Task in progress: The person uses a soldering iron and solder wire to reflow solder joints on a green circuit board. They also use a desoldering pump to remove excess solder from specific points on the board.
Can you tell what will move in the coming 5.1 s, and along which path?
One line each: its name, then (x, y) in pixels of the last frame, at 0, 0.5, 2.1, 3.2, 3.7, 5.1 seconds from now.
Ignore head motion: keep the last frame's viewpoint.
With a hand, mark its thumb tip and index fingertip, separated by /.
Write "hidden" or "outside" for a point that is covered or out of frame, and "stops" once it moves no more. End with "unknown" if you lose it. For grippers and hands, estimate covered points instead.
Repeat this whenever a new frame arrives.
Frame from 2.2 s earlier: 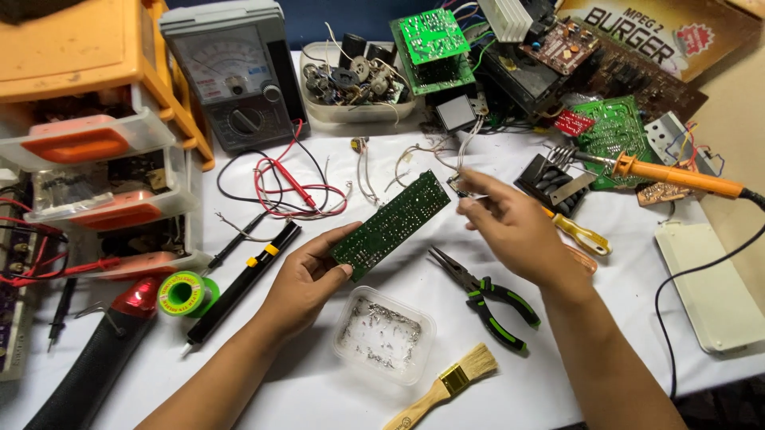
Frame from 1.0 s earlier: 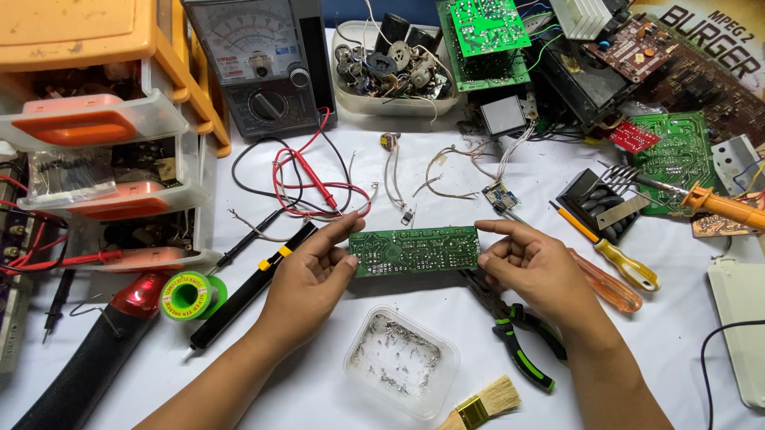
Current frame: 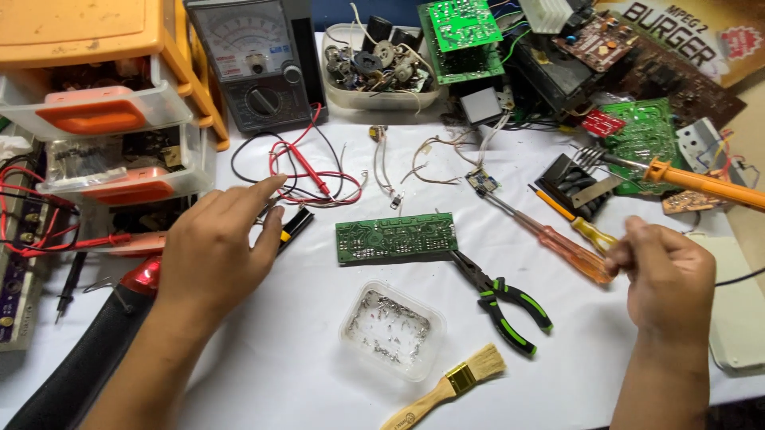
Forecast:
orange soldering iron: (683, 178) (691, 181) (745, 154) (489, 234) stops
black and yellow desoldering pump: (290, 229) (273, 248) (257, 167) (279, 184) stops
left hand: (276, 209)/(281, 176) (276, 270)/(266, 225) (236, 163)/(265, 157) (285, 190)/(299, 189) stops
right hand: (632, 220)/(624, 257) (725, 191)/(719, 201) outside/(742, 231) (481, 228)/(473, 227) stops

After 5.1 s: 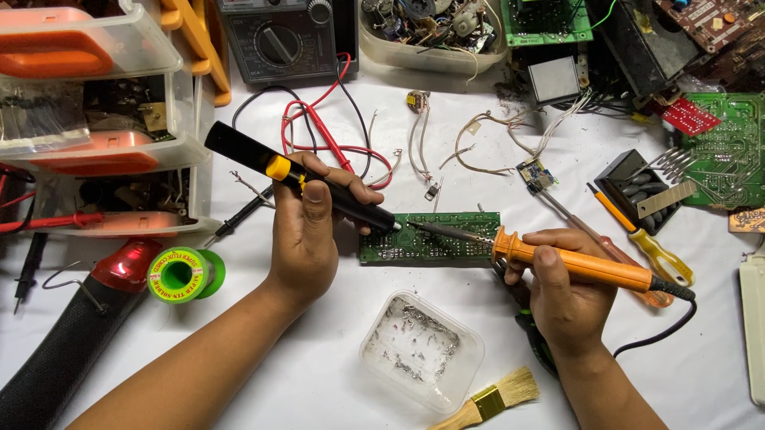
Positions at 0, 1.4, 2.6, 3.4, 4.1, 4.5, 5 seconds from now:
orange soldering iron: (551, 257) (563, 258) (705, 267) (757, 288) (723, 274) (723, 275) (717, 277)
black and yellow desoldering pump: (304, 180) (298, 181) (287, 297) (274, 339) stops
green spool of solder wire: (185, 274) (185, 274) (185, 274) (198, 277) (197, 271) (216, 274) (221, 268)
left hand: (312, 185)/(325, 180) (303, 190)/(318, 180) (308, 300)/(281, 266) (178, 319)/(185, 284) (169, 312)/(216, 254) (189, 291)/(197, 294) (203, 283)/(203, 274)
right hand: (544, 248)/(528, 241) (557, 249)/(541, 247) (718, 258)/(686, 251) outside/(733, 272) (741, 270)/(702, 254) stops

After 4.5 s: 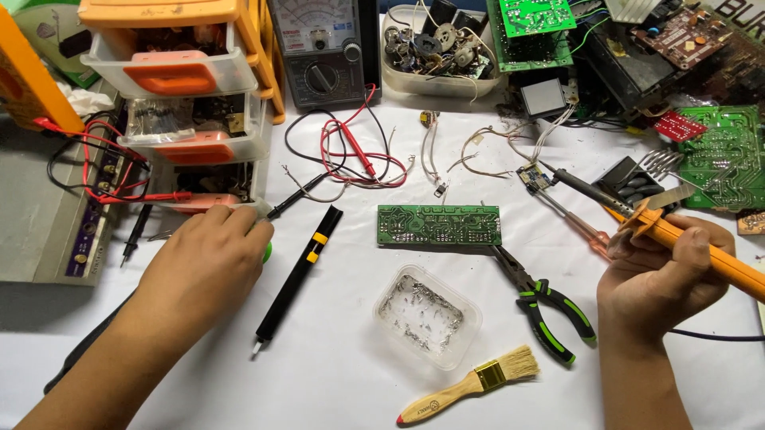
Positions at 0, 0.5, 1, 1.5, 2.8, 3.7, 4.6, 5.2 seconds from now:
orange soldering iron: (684, 241) (678, 243) (671, 243) (663, 241) (653, 239) (645, 239) stops
green spool of solder wire: (262, 248) (266, 248) hidden hidden (222, 276) (252, 286) (252, 286) (264, 278)
left hand: (243, 251)/(248, 254) (252, 252)/(252, 247) (245, 247)/(253, 258) (283, 246)/(286, 257) (162, 224)/(142, 196) (282, 264)/(272, 219) (305, 392)/(293, 349) (284, 300)/(257, 275)
right hand: (694, 232)/(668, 229) (691, 234)/(665, 231) (683, 233)/(659, 230) (671, 233)/(655, 228) (659, 229)/(642, 225) (652, 228)/(634, 225) stops

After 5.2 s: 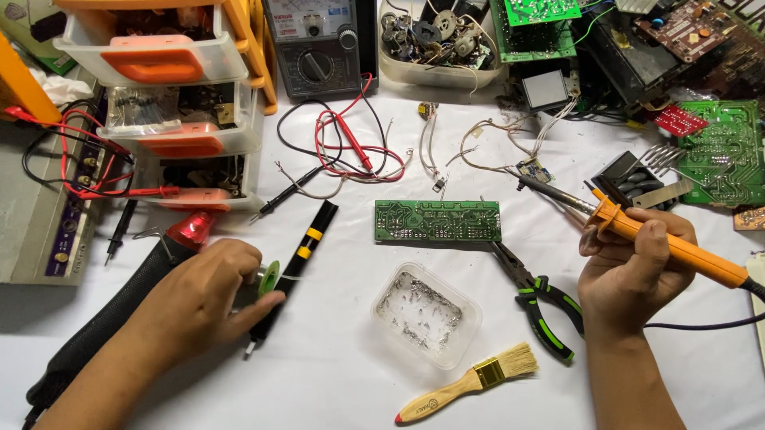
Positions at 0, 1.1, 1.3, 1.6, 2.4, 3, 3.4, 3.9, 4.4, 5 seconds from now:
orange soldering iron: (647, 234) (641, 236) (632, 234) (605, 220) (559, 233) (545, 235) stops
green spool of solder wire: (259, 278) (276, 225) (278, 217) stops
left hand: (280, 299)/(251, 274) (342, 214)/(347, 186) (366, 199)/(366, 197) (389, 186)/(387, 180) (394, 200)/(383, 204) (392, 202)/(379, 203) (394, 201)/(377, 206) (393, 200)/(376, 207) (395, 201)/(374, 208) (395, 196)/(385, 196)
right hand: (653, 225)/(635, 219) (642, 223)/(626, 220) (633, 221)/(615, 219) (604, 207)/(585, 204) (553, 223)/(540, 224) (536, 224)/(526, 227) stops

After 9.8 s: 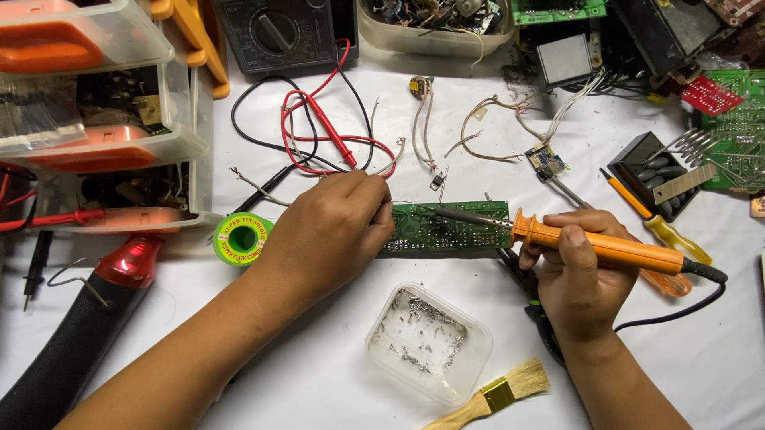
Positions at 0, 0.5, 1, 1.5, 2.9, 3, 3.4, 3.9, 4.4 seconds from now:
orange soldering iron: (574, 242) (688, 231) outside outside (566, 237) stops
black and yellow desoldering pump: hidden (259, 328) (259, 328) (269, 301) (302, 165) (299, 167) (310, 173) (316, 176) (328, 182)
left hand: (382, 208)/(372, 210) (322, 193)/(340, 181) (277, 216)/(302, 144) (280, 326)/(256, 275) (306, 187)/(324, 149) (302, 188)/(324, 151) (317, 197)/(335, 164) (327, 201)/(343, 169) (347, 208)/(355, 179)
right hand: (568, 228)/(550, 227) (701, 220)/(673, 217) outside outside (564, 222)/(537, 225) stops

